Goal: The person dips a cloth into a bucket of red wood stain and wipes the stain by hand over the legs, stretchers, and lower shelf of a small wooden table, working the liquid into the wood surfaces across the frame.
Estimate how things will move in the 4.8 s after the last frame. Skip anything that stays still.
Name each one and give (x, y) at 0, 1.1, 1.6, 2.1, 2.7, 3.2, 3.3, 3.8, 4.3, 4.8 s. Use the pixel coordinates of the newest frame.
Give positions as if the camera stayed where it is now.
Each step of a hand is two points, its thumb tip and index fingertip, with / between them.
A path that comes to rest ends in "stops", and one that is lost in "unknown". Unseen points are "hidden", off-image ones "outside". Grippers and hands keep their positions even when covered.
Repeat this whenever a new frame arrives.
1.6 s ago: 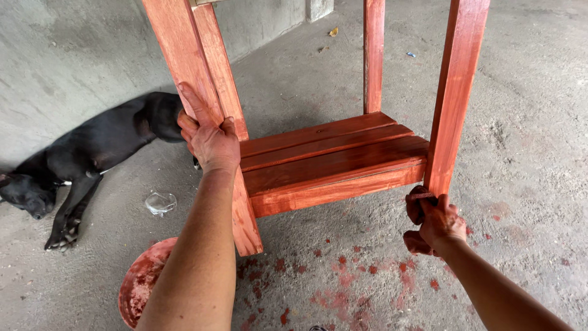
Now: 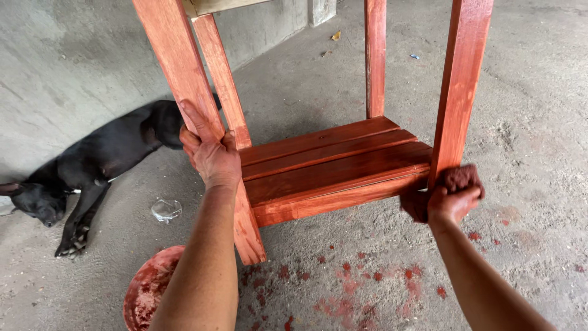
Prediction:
red-stained wooden table: (333, 165) (331, 162) (329, 163) (312, 163) (299, 170) (298, 174) (297, 176) (329, 164) (328, 171) (326, 168)
red-stained cloth: (446, 188) (442, 5) hidden hidden (147, 12) (165, 45) (169, 61) (212, 111) (233, 146) (253, 163)
left hand: (231, 137)/(182, 106) (240, 149)/(189, 125) (244, 150)/(194, 126) (246, 149)/(197, 122) (249, 149)/(200, 123) (246, 153)/(193, 124) (234, 151)/(181, 127) (166, 138)/(189, 124) (191, 118)/(195, 111) (217, 125)/(196, 101)
right hand: (446, 184)/(475, 182) outside unknown

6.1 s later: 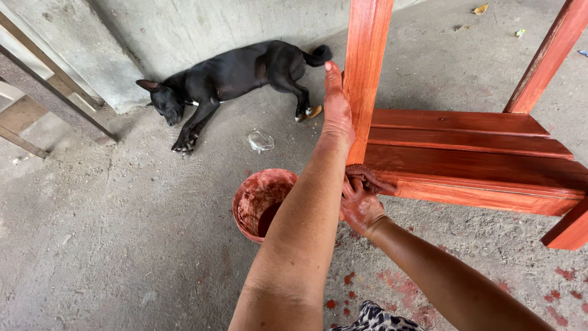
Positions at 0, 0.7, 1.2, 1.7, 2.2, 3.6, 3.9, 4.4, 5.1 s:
red-stained cloth: (366, 177) (361, 211) (377, 209) (374, 178) (498, 196) (480, 225) (503, 221) (524, 222) (534, 215)
left hand: (326, 65)/(348, 64) (335, 62)/(333, 62) (338, 56)/(346, 58) (335, 64)/(346, 63) (335, 70)/(342, 65) (348, 78)/(345, 71) (346, 81)/(347, 75) (340, 75)/(345, 72) (348, 76)/(344, 73)
right hand: (344, 206)/(334, 192) (344, 227)/(323, 213) (387, 209)/(376, 206) (382, 201)/(372, 179) (503, 198)/(529, 181) (501, 214)/(515, 206) (537, 203)/(543, 201) (531, 207)/(553, 191) (520, 214)/(550, 201)

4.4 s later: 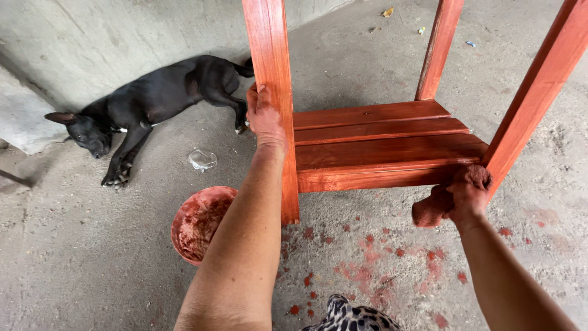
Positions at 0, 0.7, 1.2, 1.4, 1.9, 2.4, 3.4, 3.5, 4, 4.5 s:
red-stained wooden table: (379, 140) (378, 140) (378, 141) (377, 140) (378, 140) (380, 140) (382, 141) (382, 140) (383, 141) (398, 138)
red-stained cloth: (446, 195) (452, 187) (428, 211) (463, 179) (395, 172) (312, 180) (302, 219) (315, 222) (294, 229) (349, 150)
left hand: (260, 84)/(266, 80) (268, 84)/(266, 82) (268, 87)/(269, 85) (270, 89)/(267, 83) (270, 93)/(267, 77) stops
right hand: (448, 181)/(462, 164) (441, 189)/(462, 173) (439, 177)/(458, 175) (513, 159)/(512, 158) (403, 165)/(406, 157) (302, 195)/(307, 177) (316, 234)/(317, 233) (321, 230)/(320, 223) (303, 250)/(306, 236) (354, 144)/(352, 132)

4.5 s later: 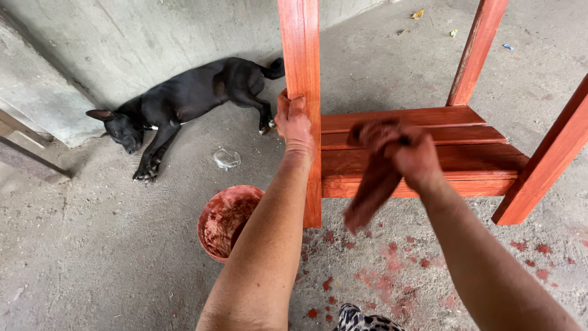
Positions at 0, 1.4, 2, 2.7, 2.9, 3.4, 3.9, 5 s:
red-stained wooden table: (432, 145) (409, 146) (405, 141) (410, 130) (408, 128) (424, 114) (430, 114) (396, 139)
red-stained cloth: (377, 156) (337, 163) (477, 147) (328, 169) (339, 161) (339, 169) (480, 170) (474, 149)
left hand: (300, 98)/(295, 88) (297, 97)/(296, 95) (293, 105)/(295, 101) (298, 112)/(300, 107) (300, 113)/(302, 106) (305, 84)/(307, 82) (306, 86)/(311, 86) (301, 167)/(292, 150)
right hand: (382, 150)/(381, 137) (350, 169)/(341, 163) (479, 140)/(492, 145) (316, 168)/(312, 162) (337, 161)/(332, 141) (354, 186)/(341, 180) (486, 179)/(492, 170) (496, 120)/(488, 120)

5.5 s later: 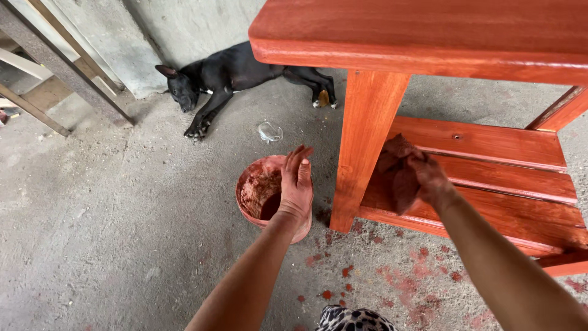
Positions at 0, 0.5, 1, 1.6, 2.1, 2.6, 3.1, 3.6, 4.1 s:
red-stained cloth: (400, 170) (351, 218) (387, 123) (334, 167) (361, 153) (422, 120) (413, 97) (383, 92) (373, 166)
left hand: (306, 158)/(310, 148) (307, 151)/(313, 142) (317, 138)/(324, 125) (300, 138)/(343, 155) (347, 133)/(331, 120) (397, 104)/(347, 80) (442, 105)/(371, 75) (434, 109)/(391, 83) (398, 176)/(359, 170)
right hand: (408, 156)/(403, 152) (368, 188)/(369, 180) (394, 114)/(417, 116) (343, 198)/(349, 170) (385, 154)/(387, 140) (467, 91)/(474, 99) (453, 87)/(438, 88) (439, 93)/(431, 90) (395, 166)/(387, 166)

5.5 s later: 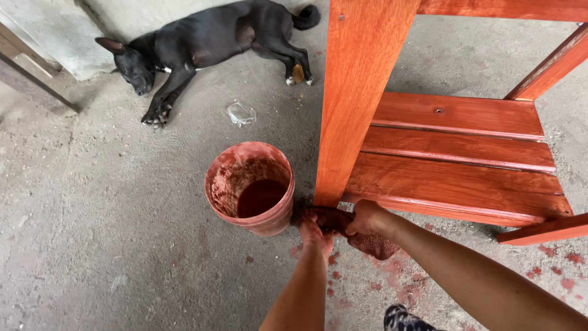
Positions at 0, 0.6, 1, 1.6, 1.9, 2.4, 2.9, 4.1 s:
red-stained cloth: (345, 225) (360, 194) (381, 153) (440, 58) (415, 90) (433, 154) (496, 145) (436, 162)
left hand: (315, 211)/(315, 208) (317, 185)/(324, 172) (318, 138)/(324, 125) (318, 7)/outside (349, 76)/(280, 38) (466, 147)/(420, 142) (421, 161)/(419, 159) (411, 139)/(442, 138)
right hand: (352, 233)/(351, 215) (363, 187)/(368, 185) (408, 126)/(400, 128) (570, 12)/outside (471, 124)/(471, 72) (456, 152)/(432, 149) (557, 133)/(517, 121) (495, 175)/(444, 158)

